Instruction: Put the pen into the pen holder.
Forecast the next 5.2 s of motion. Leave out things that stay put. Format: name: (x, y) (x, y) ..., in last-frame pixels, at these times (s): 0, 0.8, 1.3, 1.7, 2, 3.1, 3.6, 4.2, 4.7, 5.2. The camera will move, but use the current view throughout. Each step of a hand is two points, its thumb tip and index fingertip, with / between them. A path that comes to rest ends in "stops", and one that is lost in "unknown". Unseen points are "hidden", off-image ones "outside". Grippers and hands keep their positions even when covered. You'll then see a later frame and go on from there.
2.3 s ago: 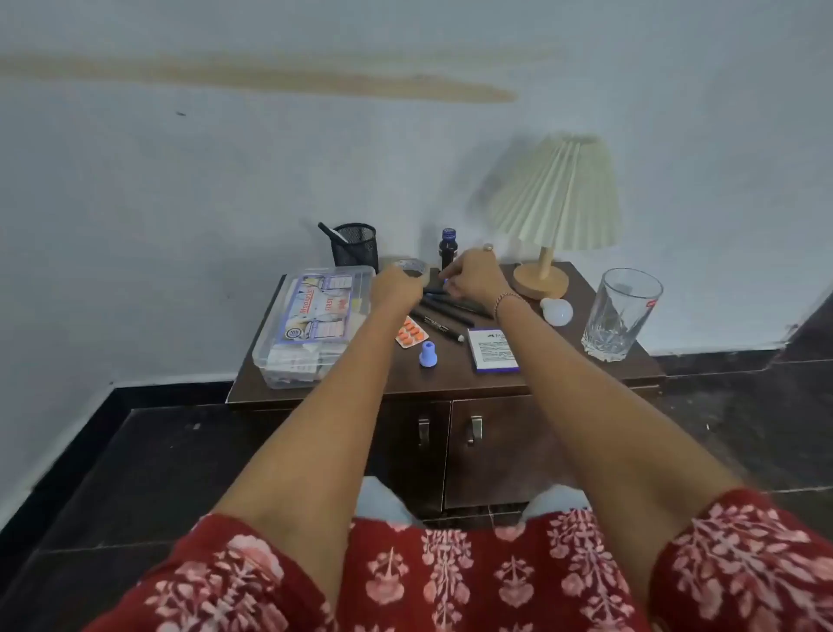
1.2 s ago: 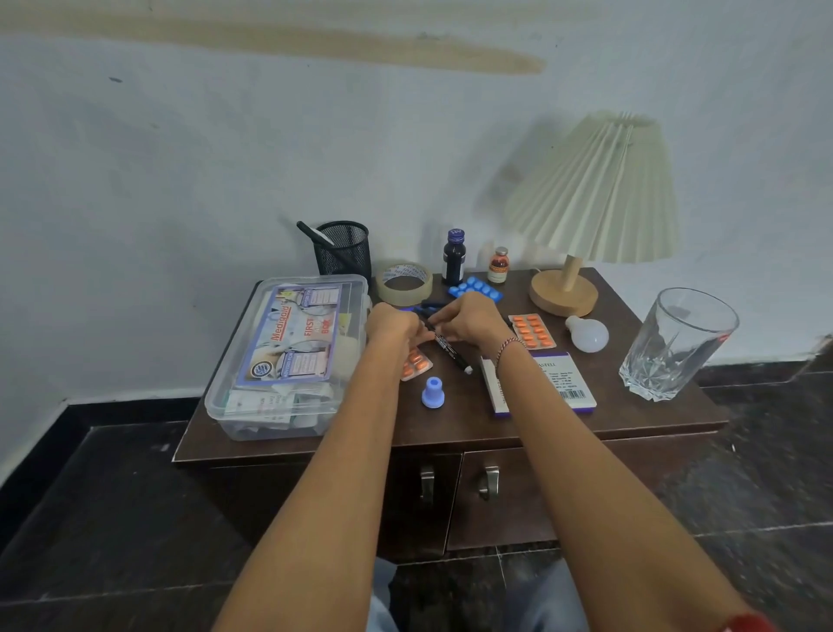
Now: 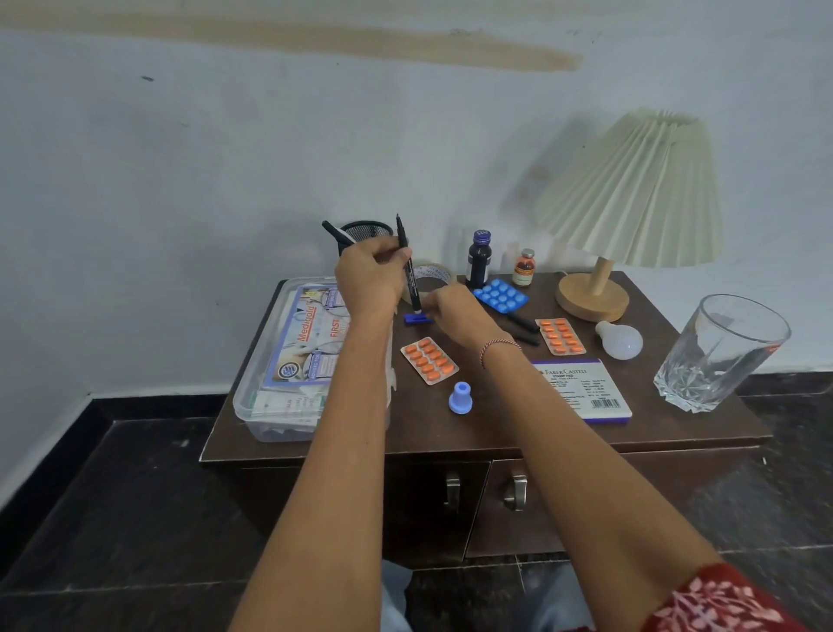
black marker pen: (409, 266) (427, 286) (448, 307) (449, 301) (449, 299) (456, 280) (453, 284) (407, 249) (374, 224) (370, 241)
bright blue pen cap: (416, 318) (460, 256) (481, 226) (501, 218) (482, 230) (481, 226) (474, 231) (421, 168) (373, 180) (362, 207)
left hand: (406, 248)/(398, 238) (428, 267)/(419, 260) (461, 284)/(448, 276) (463, 279)/(452, 272) (465, 275)/(450, 268) (453, 272)/(453, 271) (452, 276)/(454, 271) (399, 200)/(399, 194) (374, 204)/(378, 203) (359, 195)/(366, 207)
right hand: (435, 308)/(420, 302) (447, 275)/(456, 243) (477, 233)/(483, 200) (495, 223)/(501, 193) (477, 235)/(479, 205) (443, 264)/(476, 196) (447, 258)/(465, 205) (413, 192)/(410, 163) (384, 200)/(372, 187) (381, 227)/(368, 200)

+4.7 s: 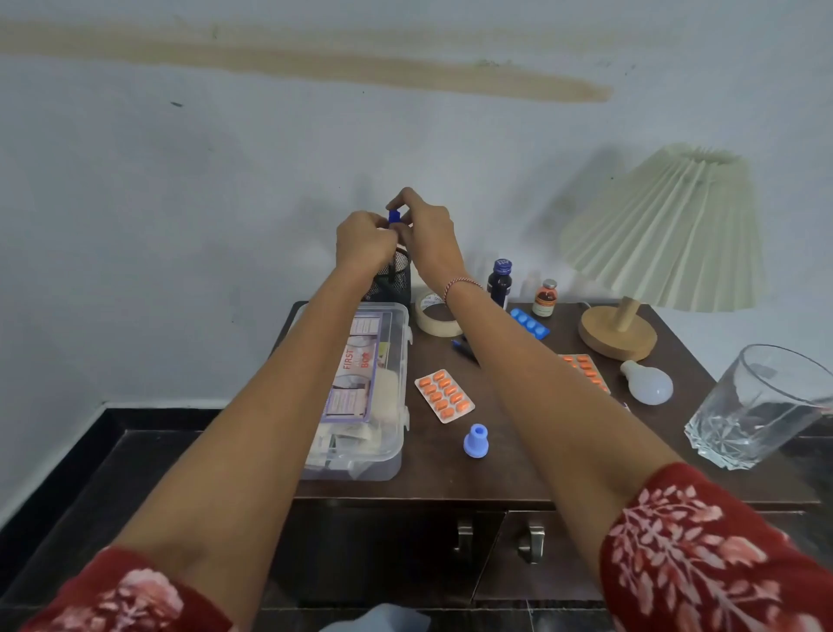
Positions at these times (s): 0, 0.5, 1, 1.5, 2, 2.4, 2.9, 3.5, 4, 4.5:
black marker pen: (393, 255) (388, 271) (378, 283) stops
bright blue pen cap: (394, 218) (382, 242) (358, 264) stops
dark pen with blue tip: (465, 349) (465, 349) (465, 349) (465, 349) (465, 349) (465, 349) (481, 356) (475, 350) (462, 315) (457, 306)
left hand: (393, 233)/(397, 231) (378, 222)/(385, 234) (380, 189)/(367, 215) (396, 209)/(401, 232) (465, 311)/(474, 325) (473, 318)/(468, 334) (482, 329)/(490, 348) (468, 342)/(468, 346) (470, 319)/(468, 322) (467, 304)/(456, 301)
right hand: (404, 228)/(392, 214) (399, 253)/(387, 226) (411, 242)/(400, 221) (445, 256)/(442, 234) (508, 316)/(489, 303) (522, 336)/(502, 331) (500, 359)/(488, 342) (495, 366)/(487, 352) (483, 334)/(481, 318) (486, 323)/(472, 317)

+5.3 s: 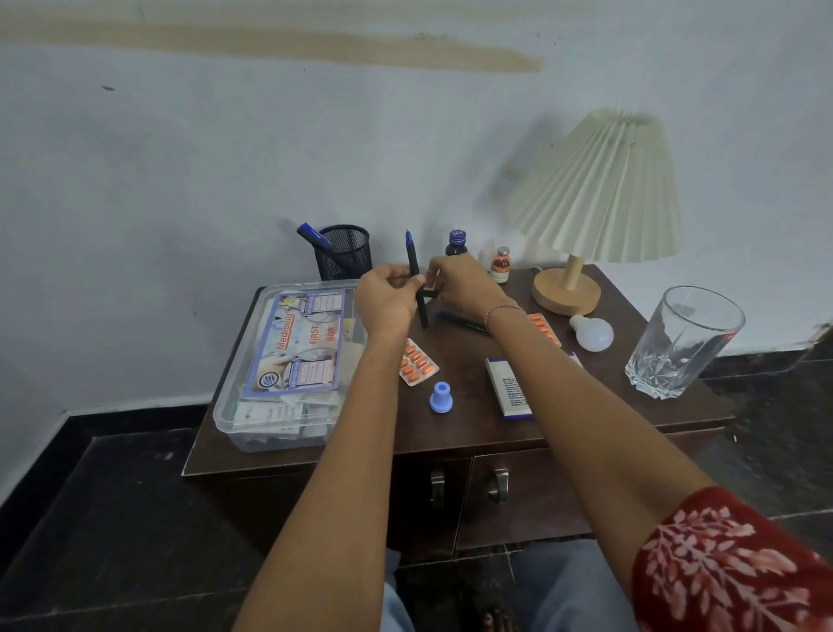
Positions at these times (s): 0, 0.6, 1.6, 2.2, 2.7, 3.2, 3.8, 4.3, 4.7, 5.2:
dark pen with blue tip: (418, 279) (425, 284) (433, 281) (431, 278) (426, 278) (414, 272) (377, 252) (350, 238) (340, 242) (331, 241)
dark navy pen cap: (431, 293) (459, 252) (463, 224) (446, 240) (443, 234) (427, 231) (371, 180) (346, 203) (336, 214) (318, 208)
left hand: (421, 276)/(412, 273) (432, 280)/(424, 273) (438, 287)/(427, 279) (440, 277)/(429, 272) (435, 288)/(424, 277) (416, 277)/(408, 272) (351, 195)/(355, 190) (332, 202)/(342, 206) (317, 171)/(332, 212) (293, 153)/(305, 198)
right hand: (443, 297)/(433, 282) (461, 254)/(457, 229) (466, 224)/(474, 206) (448, 239)/(455, 219) (429, 260)/(452, 213) (413, 259)/(436, 211) (367, 192)/(372, 173) (339, 205)/(347, 196) (349, 232)/(343, 213) (337, 222)/(323, 219)

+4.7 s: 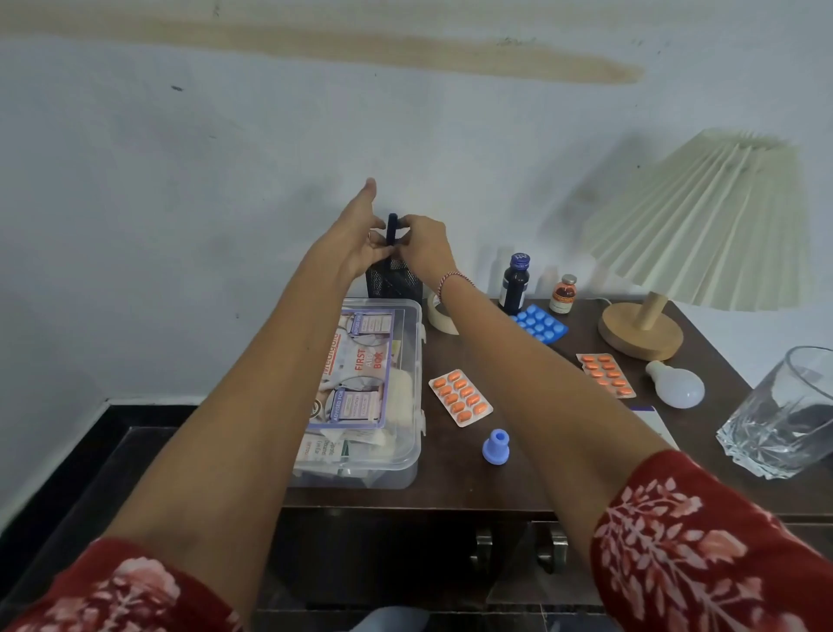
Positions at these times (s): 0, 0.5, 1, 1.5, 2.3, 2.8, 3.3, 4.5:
dark navy pen cap: (392, 228) (374, 221) (374, 237) stops
dark pen with blue tip: (536, 369) (536, 369) (536, 369) (536, 369) (536, 369) (553, 370) (544, 349) (517, 320)
left hand: (378, 183)/(387, 226) (355, 162)/(361, 210) (350, 166)/(354, 214) (403, 203)/(407, 227) (525, 322)/(515, 341) (518, 329)/(512, 343) (517, 335)/(520, 332) (506, 304)/(493, 301)
right hand: (403, 248)/(397, 227) (392, 237)/(376, 232) (408, 245)/(397, 241) (472, 245)/(452, 226) (544, 339)/(535, 330) (546, 356)/(528, 345) (538, 341)/(520, 319) (542, 346)/(544, 319)

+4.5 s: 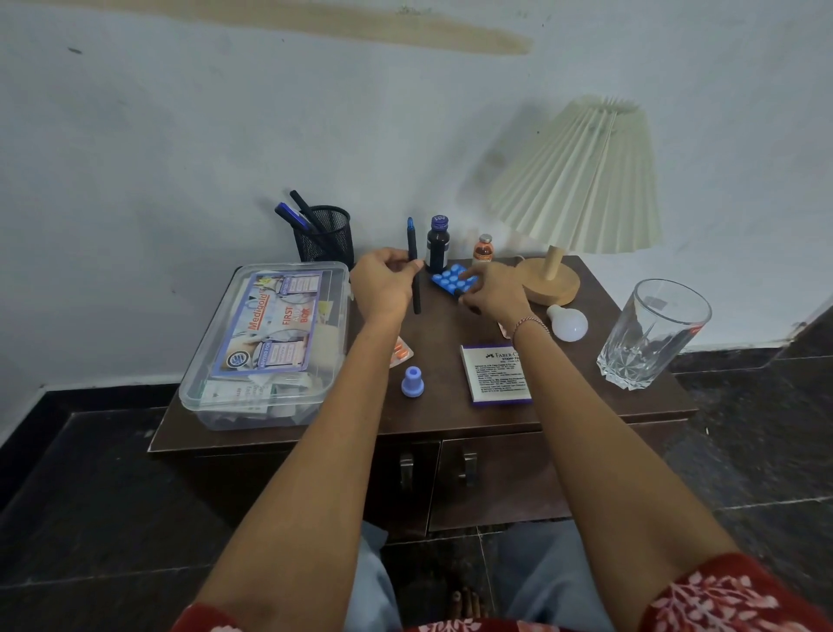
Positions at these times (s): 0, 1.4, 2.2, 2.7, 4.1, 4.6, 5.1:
dark pen with blue tip: (414, 266) (409, 256) (403, 280) (410, 260) (406, 272) (408, 269) (402, 231)
dark navy pen cap: (471, 306) (425, 215) (428, 220) (433, 218) (423, 221) (423, 214) (413, 185)
left hand: (421, 259)/(411, 258) (419, 255)/(405, 249) (419, 259)/(411, 251) (411, 271)/(404, 263) (407, 274)/(406, 265) (410, 267)/(415, 260) (400, 237)/(399, 226)
right hand: (460, 298)/(462, 274) (412, 212)/(425, 197) (423, 218)/(425, 191) (428, 213)/(438, 195) (414, 236)/(428, 200) (405, 240)/(427, 194) (409, 210)/(414, 165)

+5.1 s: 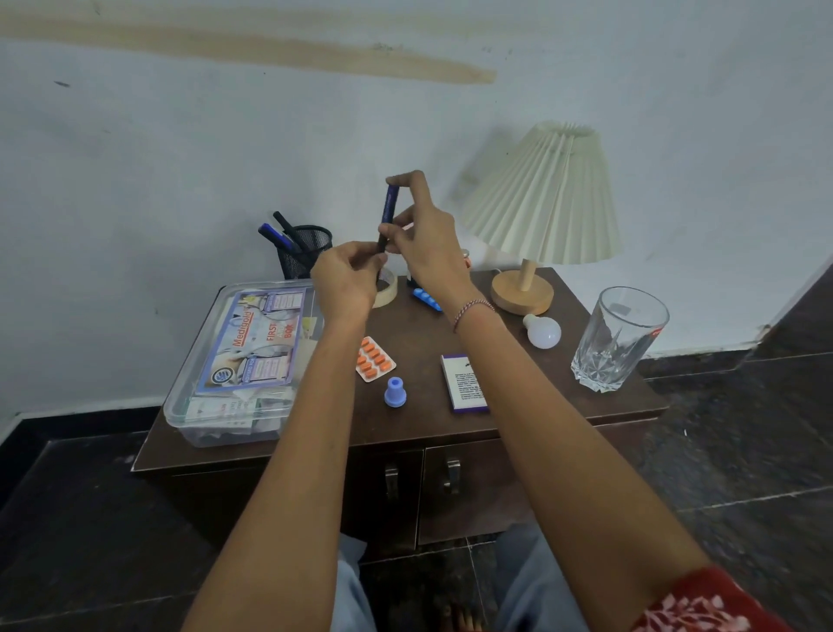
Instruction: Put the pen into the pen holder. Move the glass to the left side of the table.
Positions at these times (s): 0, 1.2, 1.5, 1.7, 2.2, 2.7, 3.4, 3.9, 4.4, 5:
dark pen with blue tip: (381, 248) (315, 241) (311, 247) hidden hidden hidden hidden hidden hidden hidden
dark navy pen cap: (389, 205) (299, 216) (287, 213) hidden hidden hidden hidden hidden hidden hidden
clear drinking glass: (617, 340) (617, 340) (617, 340) (617, 340) (617, 340) (617, 340) (617, 340) (617, 340) (614, 338) (548, 325)
left hand: (380, 253)/(379, 243) (295, 190)/(318, 211) (282, 187)/(292, 220) (290, 189)/(297, 221) (334, 223)/(350, 241) (422, 268)/(438, 276) (577, 317)/(585, 318) (610, 319)/(603, 314) (588, 339)/(583, 323) (524, 326)/(557, 319)
right hand: (387, 228)/(390, 186) (319, 228)/(304, 201) (335, 226)/(322, 211) (340, 224)/(330, 213) (375, 234)/(360, 219) (460, 271)/(441, 253) (680, 284)/(674, 267) (649, 335)/(634, 327) (648, 326)/(643, 319) (586, 307)/(581, 296)

